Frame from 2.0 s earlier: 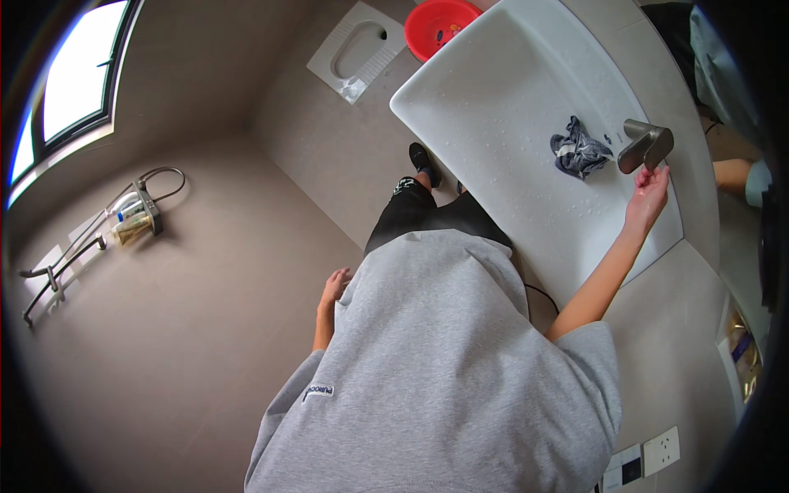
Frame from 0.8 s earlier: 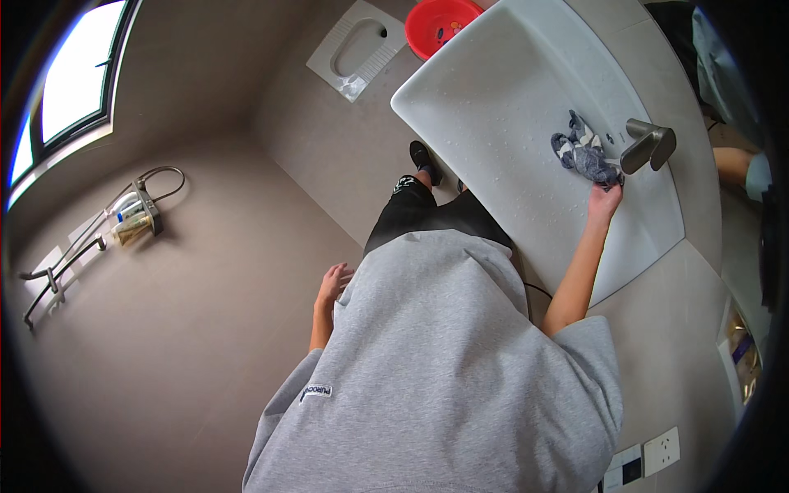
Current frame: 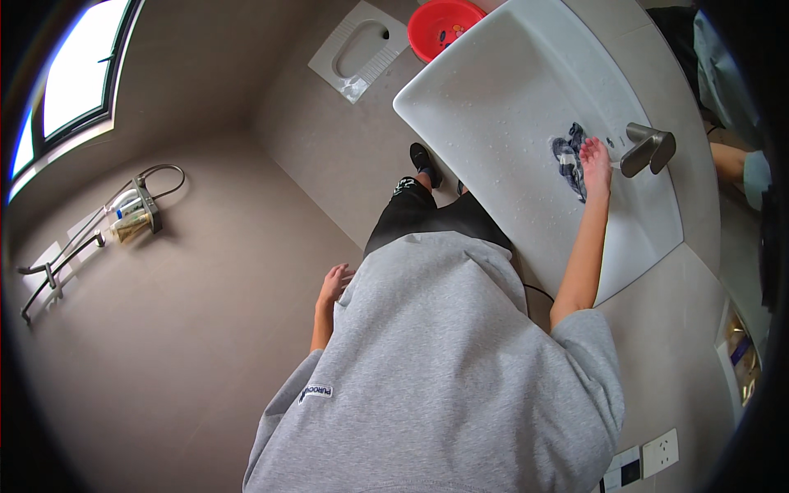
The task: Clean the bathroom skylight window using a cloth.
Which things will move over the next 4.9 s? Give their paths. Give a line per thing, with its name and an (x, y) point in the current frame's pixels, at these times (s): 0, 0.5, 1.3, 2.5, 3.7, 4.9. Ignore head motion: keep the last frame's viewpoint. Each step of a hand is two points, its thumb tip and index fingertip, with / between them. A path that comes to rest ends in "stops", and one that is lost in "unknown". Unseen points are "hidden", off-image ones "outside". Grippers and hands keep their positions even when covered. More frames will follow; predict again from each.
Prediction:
gray and white striped cloth: (571, 159) (571, 159) (578, 162) (608, 183) (570, 167) (546, 84)
left hand: (342, 264)/(347, 262) (345, 264)/(349, 262) (344, 264)/(347, 261) (515, 158)/(531, 124) (641, 164)/(654, 157) outside
right hand: (600, 139)/(593, 135) (646, 173)/(644, 166) (586, 189)/(601, 187) (673, 221)/(678, 208) (601, 188)/(616, 188) (626, 199)/(625, 209)

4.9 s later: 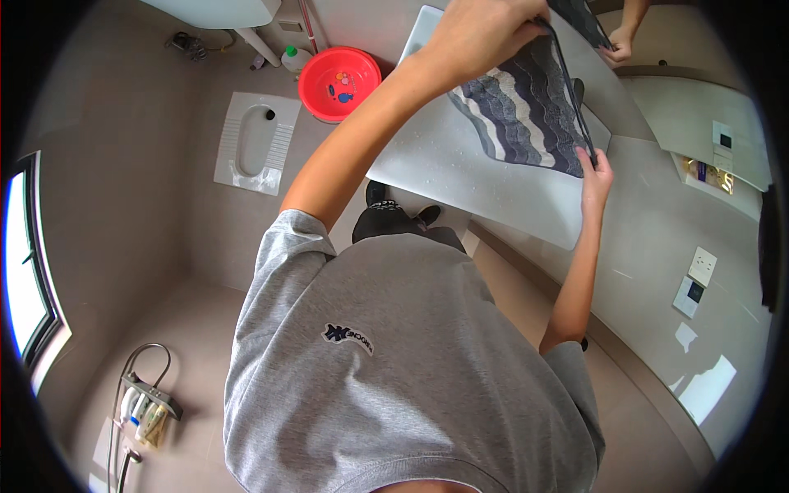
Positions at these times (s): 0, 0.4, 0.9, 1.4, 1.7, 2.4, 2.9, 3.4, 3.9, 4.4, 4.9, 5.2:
gray and white striped cloth: (528, 108) (535, 132) (487, 129) (467, 131) (483, 134) (478, 127) (533, 143) (545, 137) (488, 139) (549, 114) (554, 136) (535, 149)
left hand: (541, 29)/(534, 16) (527, 66)/(513, 60) (550, 154)/(545, 146) (551, 140)/(545, 130) (584, 151)/(578, 142) (576, 131)/(570, 120) (569, 108)/(564, 95) (545, 89)/(533, 79) (547, 131)/(536, 127) (553, 125)/(545, 112) (593, 146)/(587, 133) (572, 156)/(565, 135)
right hand: (579, 145)/(581, 151) (593, 141)/(589, 139) (562, 133)/(559, 128) (573, 139)/(571, 123) (539, 163)/(554, 137) (563, 155)/(569, 143) (543, 162)/(556, 151) (590, 137)/(599, 131) (561, 123)/(564, 120) (588, 162)/(565, 145) (547, 174)/(503, 131) (539, 161)/(535, 149)

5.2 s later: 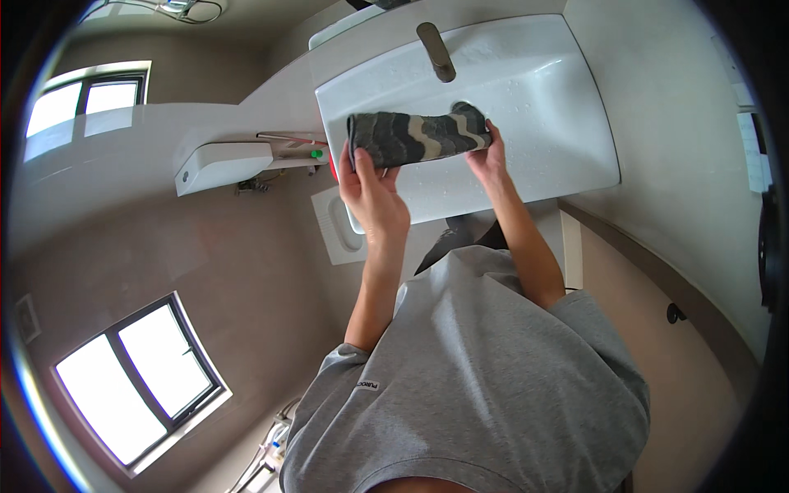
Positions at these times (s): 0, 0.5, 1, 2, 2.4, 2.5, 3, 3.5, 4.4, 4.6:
gray and white striped cloth: (417, 137) (481, 102) (484, 116) (484, 143) (446, 141) (428, 143) (399, 165) (423, 129) (404, 162) (416, 163)
left hand: (360, 151)/(358, 134) (476, 115)/(460, 101) (473, 118)/(459, 111) (498, 154)/(476, 114) (438, 147)/(455, 140) (422, 145)/(444, 138) (401, 166)/(413, 162) (431, 148)/(426, 147) (394, 149)/(428, 154) (401, 151)/(440, 152)
right hand: (491, 121)/(473, 114) (497, 102)/(489, 91) (549, 96)/(520, 90) (482, 100)/(476, 111) (469, 92)/(430, 115) (454, 92)/(411, 107) (381, 135)/(385, 121) (416, 120)/(425, 106) (420, 100)/(387, 106) (408, 113)/(389, 114)

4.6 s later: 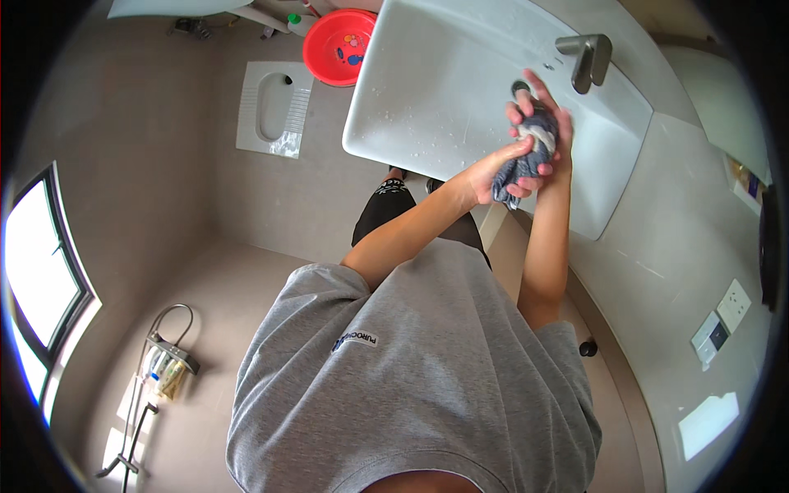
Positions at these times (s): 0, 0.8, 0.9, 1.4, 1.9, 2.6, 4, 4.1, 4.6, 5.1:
gray and white striped cloth: (526, 150) (535, 137) (532, 132) (537, 150) (566, 169) (540, 183) (338, 130) (285, 151) (280, 268) (291, 306)
left hand: (527, 130)/(555, 161) (542, 159)/(527, 142) (539, 150)/(525, 134) (545, 164)/(534, 146) (570, 195)/(564, 183) (543, 208)/(539, 207) (355, 148)/(339, 132) (307, 165)/(297, 159) (293, 271)/(282, 269) (306, 313)/(288, 310)
right hand: (573, 113)/(528, 75) (549, 118)/(557, 117) (550, 116)/(556, 118) (548, 124)/(551, 127) (596, 158)/(574, 145) (563, 148)/(552, 131) (514, 128)/(512, 122) (541, 151)/(536, 144) (578, 241)/(570, 224) (519, 365)/(524, 362)

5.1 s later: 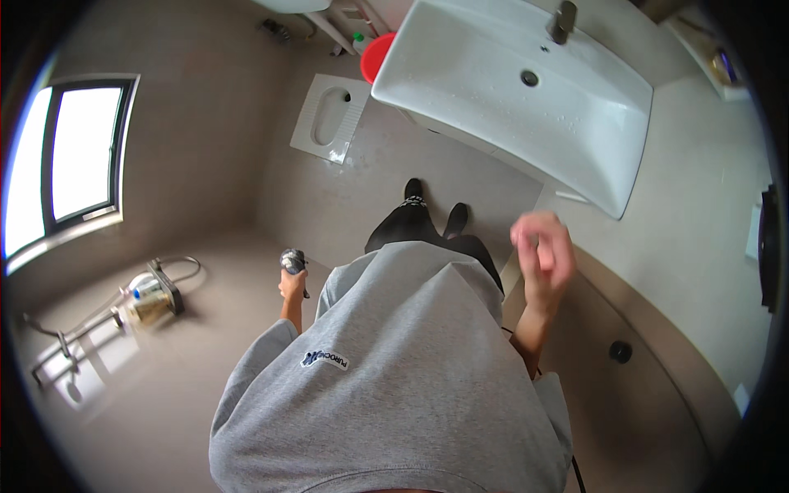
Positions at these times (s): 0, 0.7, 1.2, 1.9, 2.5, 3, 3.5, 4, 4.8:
gray and white striped cloth: (293, 263) (340, 309) (342, 311) (300, 283) (259, 232) (225, 231) (232, 231) (213, 231) (127, 157)
black-framed frosted window sash: (85, 150) (85, 150) (85, 150) (85, 150) (85, 150) (83, 123) (82, 130) (79, 128) (55, 156)
left hand: (305, 272)/(289, 268) (348, 307)/(340, 312) (348, 307)/(345, 313) (298, 278)/(298, 288) (255, 227)/(262, 236) (222, 224)/(230, 230) (228, 224)/(238, 230) (208, 223)/(217, 229) (126, 163)/(127, 164)
right hand: (523, 236)/(529, 231) (181, 297)/(205, 303) (115, 295)/(124, 284) (107, 177)/(115, 177) (99, 147)/(104, 147) (101, 126)/(105, 126) (103, 123)/(106, 125) (100, 127)/(105, 126) (124, 157)/(127, 151)

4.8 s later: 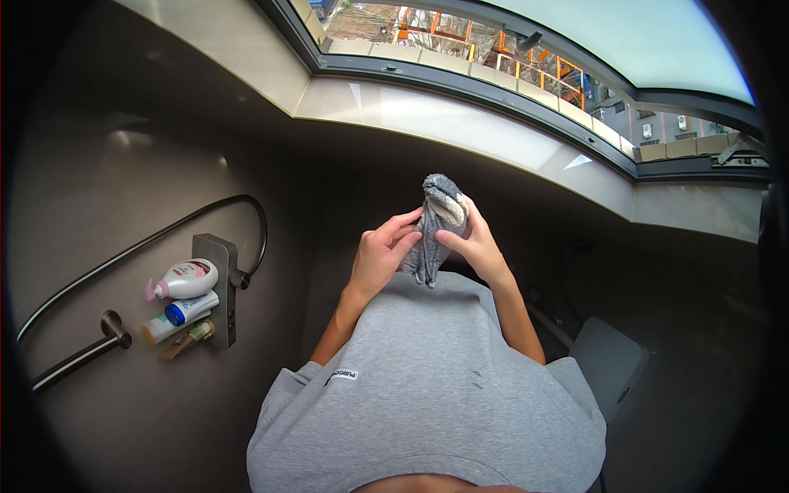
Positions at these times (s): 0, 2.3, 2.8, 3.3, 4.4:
gray and white striped cloth: (436, 224) hidden (538, 246) (545, 232) (400, 216)
right hand: (437, 232)/(451, 187) (465, 157)/(476, 127) (544, 248)/(551, 220) (567, 232)/(567, 211) (410, 244)/(415, 222)

